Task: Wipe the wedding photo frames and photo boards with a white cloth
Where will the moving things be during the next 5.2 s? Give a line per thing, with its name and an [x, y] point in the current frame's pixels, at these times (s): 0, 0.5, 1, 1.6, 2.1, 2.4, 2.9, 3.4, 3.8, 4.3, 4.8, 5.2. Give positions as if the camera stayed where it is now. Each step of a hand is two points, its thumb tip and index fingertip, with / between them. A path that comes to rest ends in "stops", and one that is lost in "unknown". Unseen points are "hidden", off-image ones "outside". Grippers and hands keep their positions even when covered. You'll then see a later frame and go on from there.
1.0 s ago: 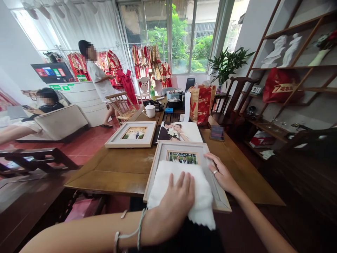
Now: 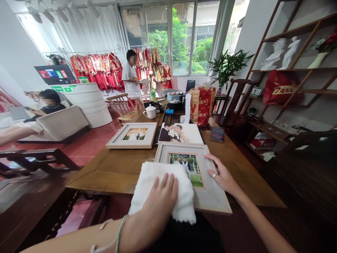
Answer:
white cloth: [163, 190] [166, 149] [168, 192] [171, 155] [168, 202] [170, 163] [174, 168] [173, 185] [178, 151] [192, 202] [184, 156] [187, 154]
left hand: [165, 201]/[177, 187] [164, 160]/[174, 145] [159, 218]/[181, 185] [167, 167]/[179, 152] [157, 226]/[180, 192] [167, 173]/[178, 157] [173, 181]/[184, 162] [169, 202]/[182, 176] [178, 160]/[186, 145] [190, 220]/[205, 193] [182, 160]/[196, 154] [186, 163]/[198, 157]

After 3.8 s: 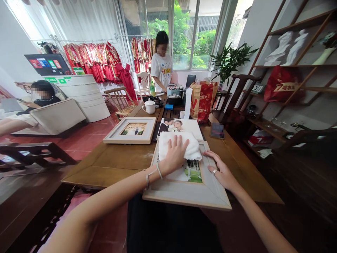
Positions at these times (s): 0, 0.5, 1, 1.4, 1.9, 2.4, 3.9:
white cloth: [179, 147] [194, 201] [185, 153] [188, 151] [202, 207] [183, 148] [163, 204]
left hand: [178, 157]/[188, 141] [193, 221]/[208, 192] [183, 157]/[198, 151] [188, 160]/[200, 154] [209, 216]/[217, 199] [185, 153]/[193, 143] [160, 212]/[176, 193]
right hand: [209, 166]/[203, 153] [210, 163]/[204, 154] [209, 166]/[210, 150] [211, 161]/[210, 149] [210, 160]/[207, 152] stops

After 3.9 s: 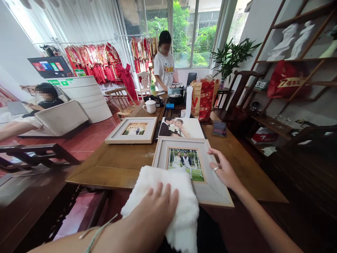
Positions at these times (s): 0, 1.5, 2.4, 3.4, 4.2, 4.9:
white cloth: [163, 204] [171, 143] [182, 159] [188, 176] [200, 182] [189, 158]
left hand: [161, 212]/[177, 192] [168, 150]/[181, 138] [183, 165]/[193, 152] [190, 182]/[202, 170] [203, 197]/[210, 175] [192, 165]/[198, 151]

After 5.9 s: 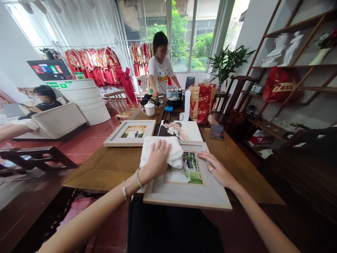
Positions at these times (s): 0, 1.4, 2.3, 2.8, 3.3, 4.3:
white cloth: [161, 152] [165, 168] [164, 151] [165, 175] [179, 158] [191, 140]
left hand: [161, 160]/[170, 146] [160, 185]/[174, 165] [159, 160]/[171, 150] [160, 189]/[175, 167] [180, 167]/[187, 154] [187, 146]/[203, 143]
right hand: [209, 166]/[197, 156] [208, 166]/[197, 158] [209, 167]/[197, 158] [211, 168]/[199, 159] [211, 168]/[200, 159] [211, 167]/[203, 161]

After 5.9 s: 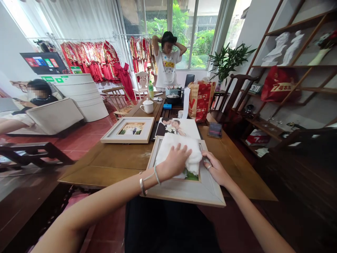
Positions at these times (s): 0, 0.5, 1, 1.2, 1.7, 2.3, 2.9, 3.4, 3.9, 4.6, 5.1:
white cloth: [180, 153] [184, 199] [172, 145] [168, 166] [164, 169] [165, 163] [164, 148] [168, 165] [168, 145] [168, 198] [174, 143]
left hand: [181, 161]/[191, 152] [189, 206]/[198, 187] [174, 151]/[182, 140] [171, 176]/[178, 169] [163, 182]/[177, 163] [164, 177]/[175, 163] [162, 160]/[172, 144] [161, 181]/[178, 163] [164, 154]/[176, 141] [159, 216]/[179, 193] [171, 149]/[184, 139]
right hand: [206, 164]/[200, 159] [207, 165]/[198, 159] [208, 165]/[199, 156] [208, 165]/[199, 157] [210, 165]/[200, 156] [212, 164]/[203, 155] [213, 165]/[203, 155] [214, 164]/[204, 155] [212, 164]/[202, 155] stops

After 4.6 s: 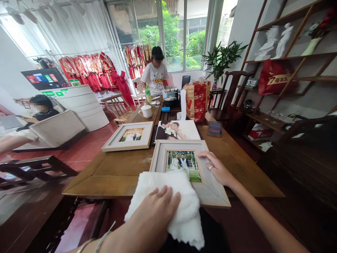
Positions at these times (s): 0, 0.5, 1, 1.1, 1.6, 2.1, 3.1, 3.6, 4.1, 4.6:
white cloth: [167, 204] [171, 147] [185, 208] [182, 196] [180, 141] [186, 161] [188, 178] [183, 191] [165, 167] [157, 173]
left hand: [158, 224]/[178, 198] [168, 154]/[180, 142] [189, 221]/[199, 203] [185, 202]/[195, 187] [177, 146]/[191, 140] [184, 170]/[199, 161] [193, 191]/[201, 174] [189, 193]/[197, 182] [169, 174]/[177, 165] [154, 184]/[171, 169]
right hand: [208, 166]/[198, 158] [207, 166]/[197, 158] [207, 167]/[197, 159] [207, 167]/[197, 159] [207, 166]/[201, 163] [207, 164]/[206, 150] [205, 156]/[198, 150] [201, 160]/[196, 150] [204, 164]/[195, 153] [205, 165]/[195, 153]

